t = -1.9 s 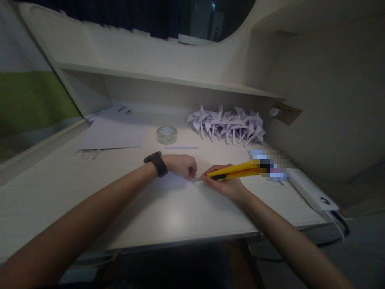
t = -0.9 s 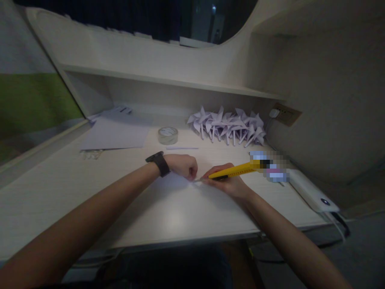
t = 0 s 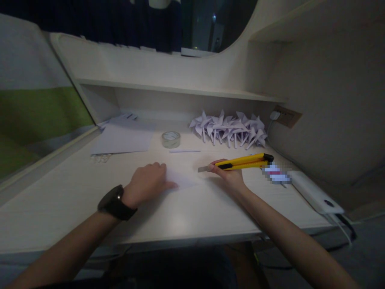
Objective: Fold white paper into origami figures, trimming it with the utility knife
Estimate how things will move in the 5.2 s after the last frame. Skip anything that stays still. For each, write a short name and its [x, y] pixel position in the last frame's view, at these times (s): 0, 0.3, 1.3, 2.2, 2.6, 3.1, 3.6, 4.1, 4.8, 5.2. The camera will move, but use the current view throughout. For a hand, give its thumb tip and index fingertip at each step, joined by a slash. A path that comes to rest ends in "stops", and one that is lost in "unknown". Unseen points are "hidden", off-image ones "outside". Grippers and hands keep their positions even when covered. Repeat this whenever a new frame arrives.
yellow utility knife: [241, 163] [240, 162] [232, 168] [233, 165] [233, 165] [233, 164] [234, 163] [233, 163] [232, 169] [231, 170]
folded white paper triangle: [177, 178] [179, 201] [180, 184] [180, 179] stops
left hand: [176, 184]/[163, 177] [173, 194]/[184, 190] [182, 195]/[184, 188] [181, 195]/[184, 196] [179, 193]/[181, 197] [181, 193]/[182, 194] [179, 191]/[184, 193] [179, 190]/[183, 191] [182, 194]/[184, 195] [182, 195]/[186, 194]
right hand: [210, 166]/[212, 166] [210, 166]/[212, 166] [203, 178]/[205, 176] [205, 177]/[207, 175] [206, 176]/[208, 174] [207, 174]/[209, 172] [208, 172]/[210, 170] [209, 171]/[211, 170] [202, 180]/[203, 178] [201, 181]/[203, 179]

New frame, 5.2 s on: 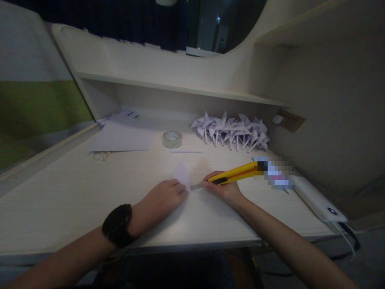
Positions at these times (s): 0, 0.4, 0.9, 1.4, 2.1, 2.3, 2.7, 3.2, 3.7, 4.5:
left hand: [183, 197]/[187, 196] [182, 197]/[186, 196] [183, 197]/[187, 196] [181, 197]/[183, 197] [181, 196]/[181, 198] [181, 196]/[181, 198] [182, 192]/[180, 198] [183, 191]/[181, 198] [182, 192]/[181, 198] [176, 182]/[182, 160]

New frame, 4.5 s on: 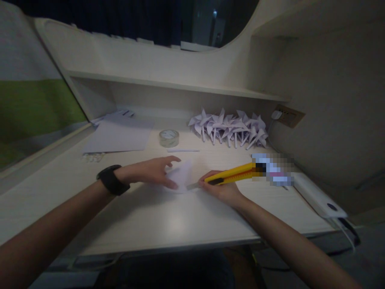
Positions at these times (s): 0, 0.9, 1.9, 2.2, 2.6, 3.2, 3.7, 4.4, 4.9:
folded white paper triangle: [180, 177] [183, 176] [182, 176] [182, 176] [186, 175] [177, 181] [175, 185] stops
left hand: [173, 182]/[179, 159] [186, 184]/[189, 179] [184, 184]/[188, 178] [185, 185]/[189, 176] [187, 187]/[189, 176] [184, 180]/[184, 181] [188, 184]/[188, 175] [185, 183]/[182, 179] [187, 181]/[183, 181]

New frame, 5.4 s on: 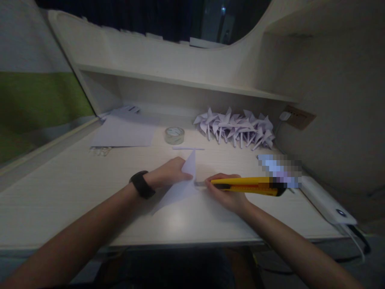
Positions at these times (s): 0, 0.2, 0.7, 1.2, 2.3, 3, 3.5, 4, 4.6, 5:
yellow utility knife: [244, 185] [244, 186] [245, 186] [247, 189] [245, 224] [250, 222] [257, 202] [262, 185] [260, 173] [262, 185]
folded white paper triangle: [180, 185] [180, 186] [180, 185] [180, 184] [184, 176] [183, 175] [178, 174] [175, 189] [181, 193] [179, 194]
left hand: [193, 178]/[190, 179] [193, 177]/[191, 177] [192, 180]/[192, 178] [193, 179]/[197, 175] [194, 172]/[197, 169] [193, 172]/[196, 167] [188, 172]/[192, 164] [185, 188]/[187, 185] [194, 190]/[199, 188] [192, 192]/[203, 194]
right hand: [208, 183]/[207, 185] [208, 183]/[207, 185] [208, 184]/[207, 185] [208, 186]/[206, 186] [215, 193]/[203, 189] [215, 192]/[205, 187] [216, 180]/[213, 178] [219, 171]/[219, 169] [222, 180]/[224, 178] [223, 191]/[223, 189]

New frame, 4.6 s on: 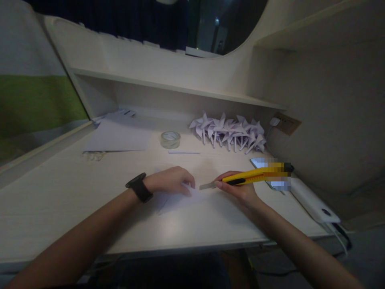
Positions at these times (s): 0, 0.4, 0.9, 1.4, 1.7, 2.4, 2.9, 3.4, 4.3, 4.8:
yellow utility knife: [251, 176] [254, 188] [253, 187] [252, 188] [252, 188] [252, 189] [252, 190] [253, 193] stops
folded white paper triangle: [176, 197] [175, 198] [174, 199] [174, 200] [174, 200] [175, 200] [177, 199] [176, 201] [173, 207] [172, 206]
left hand: [190, 194]/[194, 192] [188, 196]/[198, 198] [192, 197]/[201, 197] [191, 199]/[202, 198] [191, 198]/[202, 198] [192, 197]/[197, 196] stops
right hand: [217, 184]/[218, 181] [217, 194]/[217, 192] [217, 194]/[217, 194] [216, 194]/[216, 194] [216, 194]/[216, 194] [216, 196]/[215, 196] [216, 197]/[215, 197] [216, 199]/[215, 198] stops

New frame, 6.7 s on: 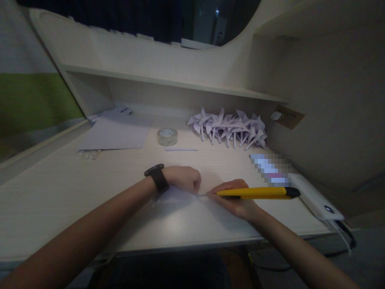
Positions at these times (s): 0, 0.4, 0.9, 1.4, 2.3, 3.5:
yellow utility knife: [251, 193] [252, 194] [252, 194] [251, 191] [253, 173] [242, 156]
left hand: [191, 192]/[192, 196] [193, 191]/[193, 194] [191, 192]/[193, 194] [192, 193]/[194, 195] [186, 174]/[177, 173] [179, 195]/[188, 179]
right hand: [214, 198]/[211, 198] [214, 199]/[211, 198] [213, 198]/[210, 198] [213, 199]/[211, 198] [224, 175]/[225, 172] [217, 161]/[219, 159]

